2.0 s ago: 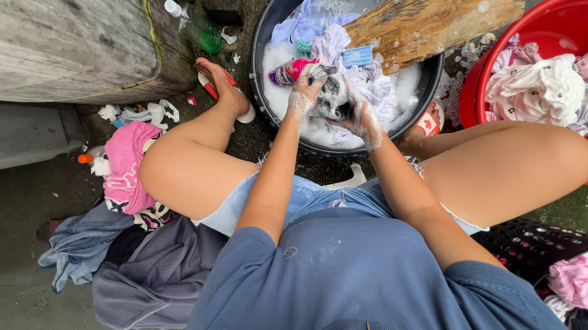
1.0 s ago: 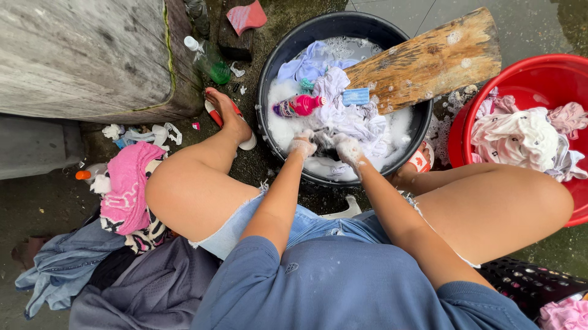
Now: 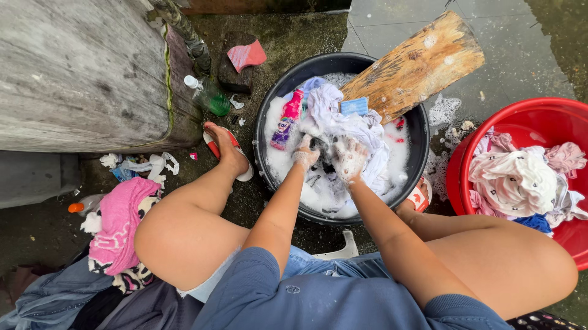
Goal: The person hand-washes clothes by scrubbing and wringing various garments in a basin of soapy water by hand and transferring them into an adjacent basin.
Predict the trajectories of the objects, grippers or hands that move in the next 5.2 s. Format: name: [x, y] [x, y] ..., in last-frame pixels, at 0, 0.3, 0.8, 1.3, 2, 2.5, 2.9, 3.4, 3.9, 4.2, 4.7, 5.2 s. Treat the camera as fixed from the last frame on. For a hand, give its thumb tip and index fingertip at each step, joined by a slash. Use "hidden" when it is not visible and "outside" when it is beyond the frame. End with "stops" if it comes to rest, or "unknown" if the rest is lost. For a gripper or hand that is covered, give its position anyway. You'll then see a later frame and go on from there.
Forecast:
gray-black garment: [323, 154] [326, 158] [329, 157] [343, 146] [327, 117] [327, 108] stops
small black garment: hidden hidden hidden hidden hidden hidden [332, 176] [330, 172] [334, 168] [342, 159] [339, 148] [327, 161]
pale lavender-white garment: [354, 130] [354, 130] [354, 130] [354, 130] [354, 130] [350, 135] [354, 139] [359, 144] stops
left hand: [321, 147]/[313, 129] [303, 155]/[305, 152] [331, 168]/[335, 168] [337, 123]/[340, 116] [320, 151]/[325, 151] [342, 129]/[336, 118] [344, 145]/[348, 131] [319, 172]/[321, 158] [329, 162]/[333, 159] [339, 152]/[338, 132] [334, 145]/[325, 136] [332, 149]/[330, 152]
right hand: [335, 154]/[336, 142] [328, 181]/[327, 175] [336, 178]/[333, 171] [363, 132]/[356, 136] [329, 160]/[325, 144] [367, 123]/[360, 118] [336, 166]/[335, 164] [342, 158]/[340, 153] [328, 177]/[333, 169] [347, 132]/[347, 133] [352, 130]/[354, 129] [333, 150]/[331, 153]

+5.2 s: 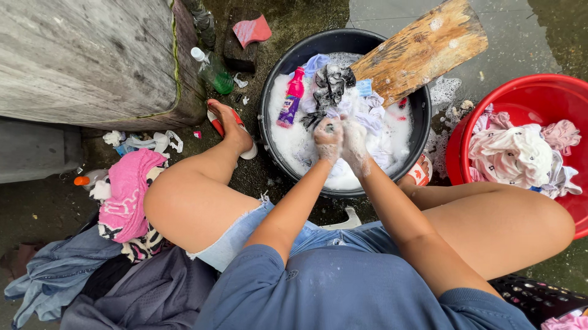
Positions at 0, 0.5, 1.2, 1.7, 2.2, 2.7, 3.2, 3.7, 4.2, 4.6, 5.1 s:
small black garment: [334, 129] [338, 120] [326, 120] [336, 142] [336, 135] [332, 137] [332, 128] [327, 136] [340, 115] [324, 143] [334, 132]
left hand: [339, 118]/[337, 122] [319, 108]/[322, 113] [321, 113]/[332, 111] [347, 135]/[351, 133] [338, 142]/[336, 127] [329, 123]/[327, 121] [357, 137]/[353, 147] [325, 122]/[324, 131] [316, 117]/[319, 126] [342, 130]/[338, 140] [318, 129]/[347, 132]
right hand: [341, 118]/[338, 122] [359, 108]/[349, 104] [325, 122]/[327, 119] [327, 121]/[320, 114] [352, 114]/[347, 118] [336, 129]/[331, 132] [357, 124]/[341, 133] [335, 128]/[328, 129] [373, 100]/[356, 96] [345, 127]/[337, 128] [330, 133]/[335, 127]

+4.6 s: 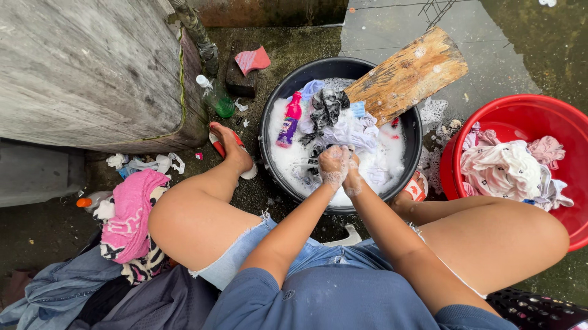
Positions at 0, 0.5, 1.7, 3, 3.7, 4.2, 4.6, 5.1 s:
small black garment: [322, 158] [331, 146] [334, 157] [337, 148] [329, 155] [336, 169] [337, 168] [336, 154]
left hand: [338, 145]/[334, 154] [316, 143]/[343, 146] [326, 167]/[318, 149] [338, 130]/[332, 137] [345, 144]/[339, 145] [351, 152]/[349, 153] [345, 144]/[339, 144] [317, 152]/[315, 142]
right hand: [341, 142]/[334, 143] [327, 147]/[332, 141] [346, 132]/[352, 134] [340, 142]/[345, 142] [345, 133]/[338, 138] [323, 145]/[321, 138] [355, 116]/[344, 132] [369, 131]/[373, 127]

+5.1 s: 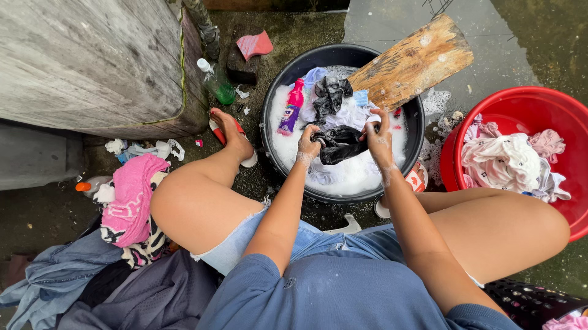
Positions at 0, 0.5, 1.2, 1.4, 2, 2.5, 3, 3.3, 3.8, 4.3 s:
small black garment: [339, 143] [341, 154] [319, 160] [336, 158] [332, 140] [327, 141] [337, 140] [331, 141] [330, 149] [333, 152]
left hand: [320, 140]/[318, 130] [328, 146]/[330, 129] [356, 133]/[350, 142] [339, 125]/[334, 135] [320, 121]/[317, 123] [329, 125]/[319, 121] [351, 136]/[345, 136] [311, 121]/[328, 131] [335, 125]/[336, 135] [340, 120]/[336, 122]
right hand: [374, 119]/[377, 115] [337, 148]/[337, 131] [343, 128]/[332, 133] [343, 129]/[334, 134] [335, 133]/[340, 138] [330, 162]/[335, 151] [351, 132]/[347, 129] [336, 130]/[340, 137] [330, 147]/[338, 149] [340, 158]/[347, 154]

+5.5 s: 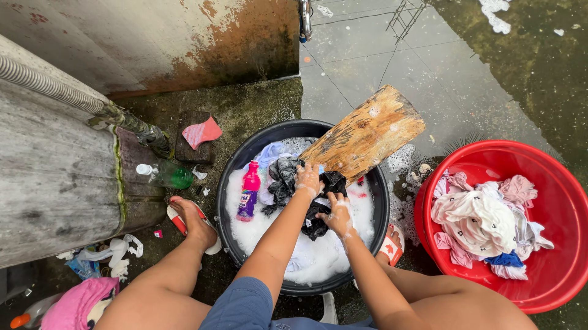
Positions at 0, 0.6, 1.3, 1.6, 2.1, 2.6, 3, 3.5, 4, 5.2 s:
small black garment: [323, 206] [326, 210] [300, 229] [275, 241] [270, 242] [276, 250] [297, 248] [269, 261] [285, 254] [288, 241]
blue soap bar: [320, 170] [298, 190] [265, 222] [279, 247] [273, 245] [286, 252] [263, 232] [287, 177] hidden hidden
left hand: [322, 185]/[317, 163] [314, 184]/[317, 174] [281, 215]/[270, 207] [299, 238]/[283, 229] [286, 236]/[283, 229] [295, 243]/[291, 235] [258, 218]/[272, 220] [309, 245]/[302, 252] [276, 222]/[272, 232] [268, 221]/[267, 236]
right hand: [318, 218]/[327, 195] [332, 206]/[347, 194] [312, 223]/[302, 215] [294, 240]/[284, 234] [301, 234]/[289, 229] [292, 245]/[281, 240] [314, 239]/[320, 245] [310, 231]/[302, 224] [293, 231]/[286, 237] [288, 241]/[288, 237]

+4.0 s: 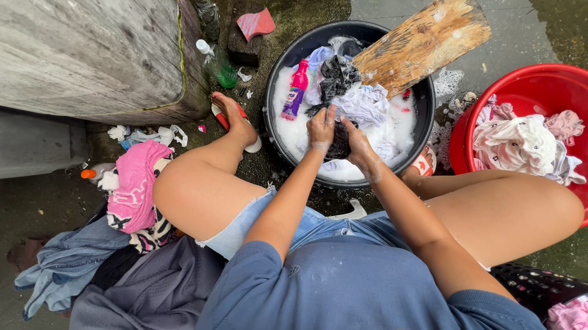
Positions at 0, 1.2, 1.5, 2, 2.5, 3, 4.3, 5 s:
small black garment: [338, 139] [345, 125] [339, 133] [336, 126] [331, 136] [343, 127] [334, 141] [338, 135]
left hand: [335, 107]/[328, 119] [324, 111]/[316, 130] [353, 121]/[347, 129] [321, 108]/[329, 110] [359, 143]/[354, 135] [339, 129]/[334, 118] [328, 103]/[322, 107] [321, 110]/[344, 110]
right hand: [350, 117]/[341, 123] [355, 110]/[353, 110] [357, 114]/[354, 121] [332, 123]/[338, 125] [332, 100]/[336, 117] [396, 96]/[382, 106] [330, 123]/[336, 136] [336, 118]/[341, 115]

